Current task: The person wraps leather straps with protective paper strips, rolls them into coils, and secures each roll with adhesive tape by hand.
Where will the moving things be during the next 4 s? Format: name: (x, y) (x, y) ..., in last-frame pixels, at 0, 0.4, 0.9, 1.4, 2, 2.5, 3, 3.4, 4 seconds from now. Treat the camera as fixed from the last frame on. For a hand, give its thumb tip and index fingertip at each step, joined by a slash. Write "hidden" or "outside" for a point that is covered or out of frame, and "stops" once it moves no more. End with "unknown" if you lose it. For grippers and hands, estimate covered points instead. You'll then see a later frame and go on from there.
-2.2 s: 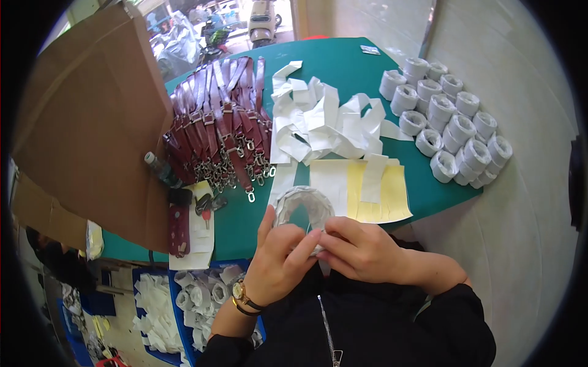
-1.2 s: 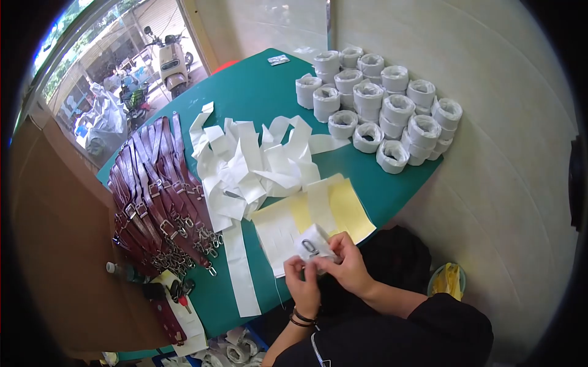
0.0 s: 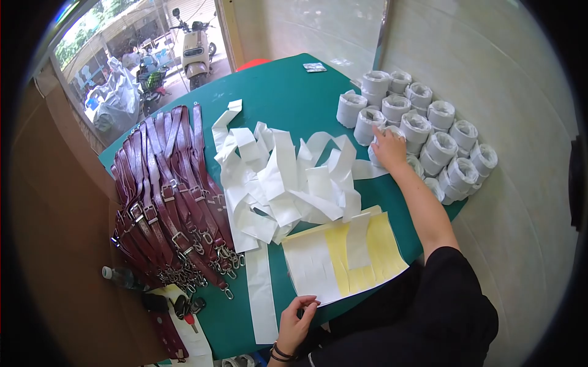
long white paper sleeve: hidden hidden (317, 198) (311, 295) (311, 320) (284, 327) outside outside (217, 361)
left hand: (314, 304)/(314, 298) (312, 306)/(310, 300) (291, 325)/(291, 318) (288, 306)/(297, 296) (315, 366)/(312, 359) outside outside outside (229, 362)/(221, 358)
right hand: (374, 145)/(380, 129) (371, 141)/(376, 129) (311, 184)/(320, 180) (306, 310)/(310, 308) (309, 261)/(292, 260) (296, 217)/(285, 213) outside (220, 310)/(221, 304) (204, 283)/(211, 283)

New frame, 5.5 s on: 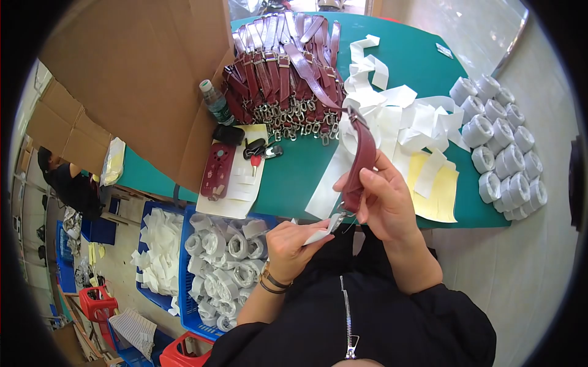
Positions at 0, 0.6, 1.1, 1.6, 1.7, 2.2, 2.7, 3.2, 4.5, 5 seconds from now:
long white paper sleeve: (322, 233) (316, 230) (318, 228) (315, 232) (319, 234) (313, 234) (340, 221) (317, 253) (310, 208) (269, 218)
maroon leather strap: (362, 151) (352, 151) (337, 154) (333, 169) (332, 173) (334, 166) (432, 135) (352, 158) outside outside
left hand: (329, 236)/(324, 229) (326, 240)/(319, 229) (326, 242)/(322, 226) (325, 234)/(325, 224) (328, 239)/(329, 229) (325, 233)/(326, 226) (366, 225)/(364, 206) (335, 228)/(335, 219) (380, 82)/(379, 73) outside/(369, 48)
right hand: (365, 169)/(351, 153) (343, 189)/(336, 164) (334, 198)/(324, 175) (328, 220)/(315, 199) (331, 224)/(317, 202) (330, 230)/(317, 214) (393, 217)/(384, 189) (360, 151)/(327, 145) outside unknown

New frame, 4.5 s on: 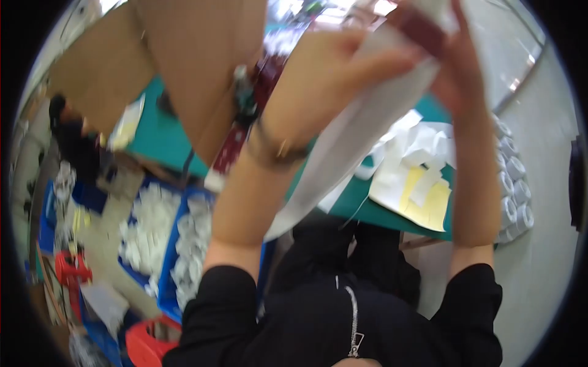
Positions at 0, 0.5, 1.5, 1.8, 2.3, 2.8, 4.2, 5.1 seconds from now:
long white paper sleeve: (354, 138) (326, 138) (324, 193) (324, 204) (353, 166) (375, 190) (188, 275) (404, 259)
maroon leather strap: (423, 32) outside (388, 133) (370, 150) (381, 165) (402, 182) hidden hidden
left hand: (405, 64)/(403, 66) (398, 24)/(404, 47) (354, 161)/(345, 168) (365, 160)/(366, 160) (365, 175)/(362, 166) (384, 195)/(386, 181) unknown
right hand: (438, 9)/(387, 1) outside (429, 76)/(409, 70) (362, 134)/(347, 135) (391, 166)/(402, 158) (392, 184)/(396, 178) (308, 256)/(281, 256) (469, 279)/(460, 276)

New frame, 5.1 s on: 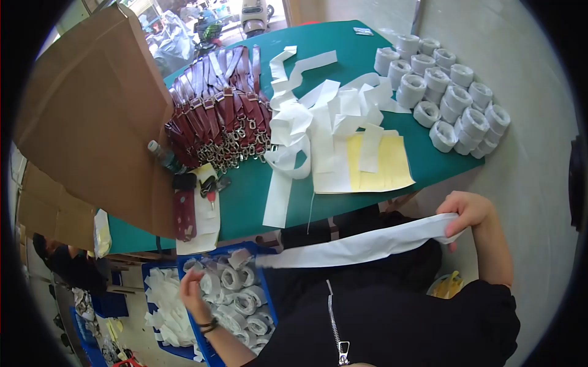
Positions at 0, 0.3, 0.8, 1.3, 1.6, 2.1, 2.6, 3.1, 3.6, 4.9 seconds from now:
long white paper sleeve: (363, 248) (381, 235) (361, 230) (349, 169) (334, 187) (321, 214) (355, 223) (359, 217) (356, 170) (349, 208)
left hand: (195, 280)/(192, 269) (333, 245)/(326, 214) (299, 208)/(307, 189) (320, 218)/(322, 219) (322, 213)/(335, 213) (314, 224)/(328, 225) (347, 230)/(343, 209) (334, 216)/(336, 199) (341, 222)/(350, 220) (336, 227)/(339, 218)
right hand: (451, 235)/(441, 234) (412, 250)/(403, 247) (404, 251)/(388, 249) (347, 173)/(334, 158) (334, 184)/(321, 171) (345, 219)/(344, 211) (381, 222)/(384, 208) (391, 183)/(363, 207) (362, 164)/(352, 143) (366, 179)/(341, 190)

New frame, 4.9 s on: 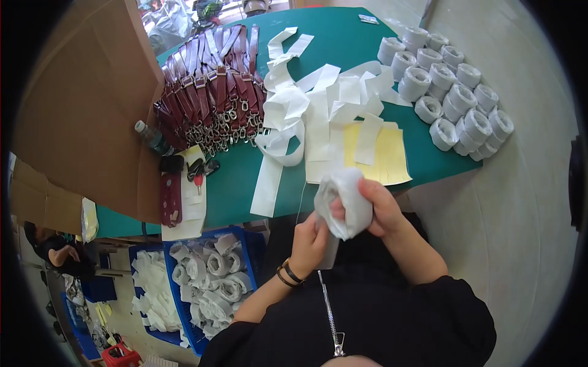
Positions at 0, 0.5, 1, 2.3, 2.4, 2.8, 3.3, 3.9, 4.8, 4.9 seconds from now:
long white paper sleeve: (344, 204) (333, 204) (313, 226) (312, 154) (312, 154) (311, 154) (319, 174) (333, 186) (350, 199) (353, 185)
white adhesive tape strip: hidden hidden hidden (344, 134) (348, 134) (388, 144) (356, 160) (305, 181) (323, 170) (332, 155)
left hand: (328, 222)/(332, 213) (321, 216)/(334, 213) (302, 226)/(318, 219) (313, 148)/(316, 144) (313, 148)/(317, 144) (311, 148)/(316, 144) (327, 168)/(329, 150) (329, 182)/(334, 178) (333, 167)/(329, 162) (330, 178)/(332, 178)
right hand: (365, 176)/(336, 185) (336, 209)/(324, 199) (330, 249)/(323, 242) (347, 141)/(351, 143) (349, 143)/(351, 144) (410, 131)/(407, 128) (346, 160)/(348, 152) (342, 174)/(342, 163) (366, 181)/(368, 170) (376, 176)/(376, 167)

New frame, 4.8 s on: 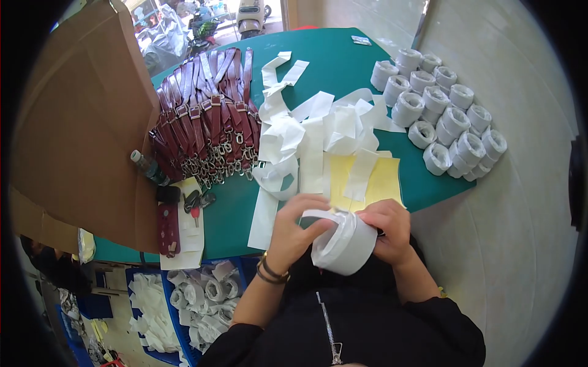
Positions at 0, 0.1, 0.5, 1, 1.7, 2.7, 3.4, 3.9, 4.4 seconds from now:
long white paper sleeve: (345, 242) (347, 230) (341, 210) (331, 198) (341, 228) (356, 251) (345, 242) (337, 239) (338, 246)
white adhesive tape strip: (319, 215) (327, 201) (315, 199) (302, 184) (321, 199) (378, 237) (372, 239) (354, 236) (340, 237)
left hand: (328, 212)/(325, 205) (325, 225)/(327, 221) (330, 202)/(335, 218) (321, 198)/(328, 202) (332, 215)/(335, 222) (354, 255)/(358, 224) (343, 248)/(352, 218) (339, 244)/(339, 206) (339, 261)/(330, 201)
right hand: (360, 224)/(362, 216) (369, 220)/(370, 214) (354, 221)/(352, 219) (357, 220)/(355, 218) (356, 245)/(366, 242) (361, 238)/(373, 230) (356, 241)/(366, 231) (340, 241)/(353, 229) (338, 249)/(354, 233)

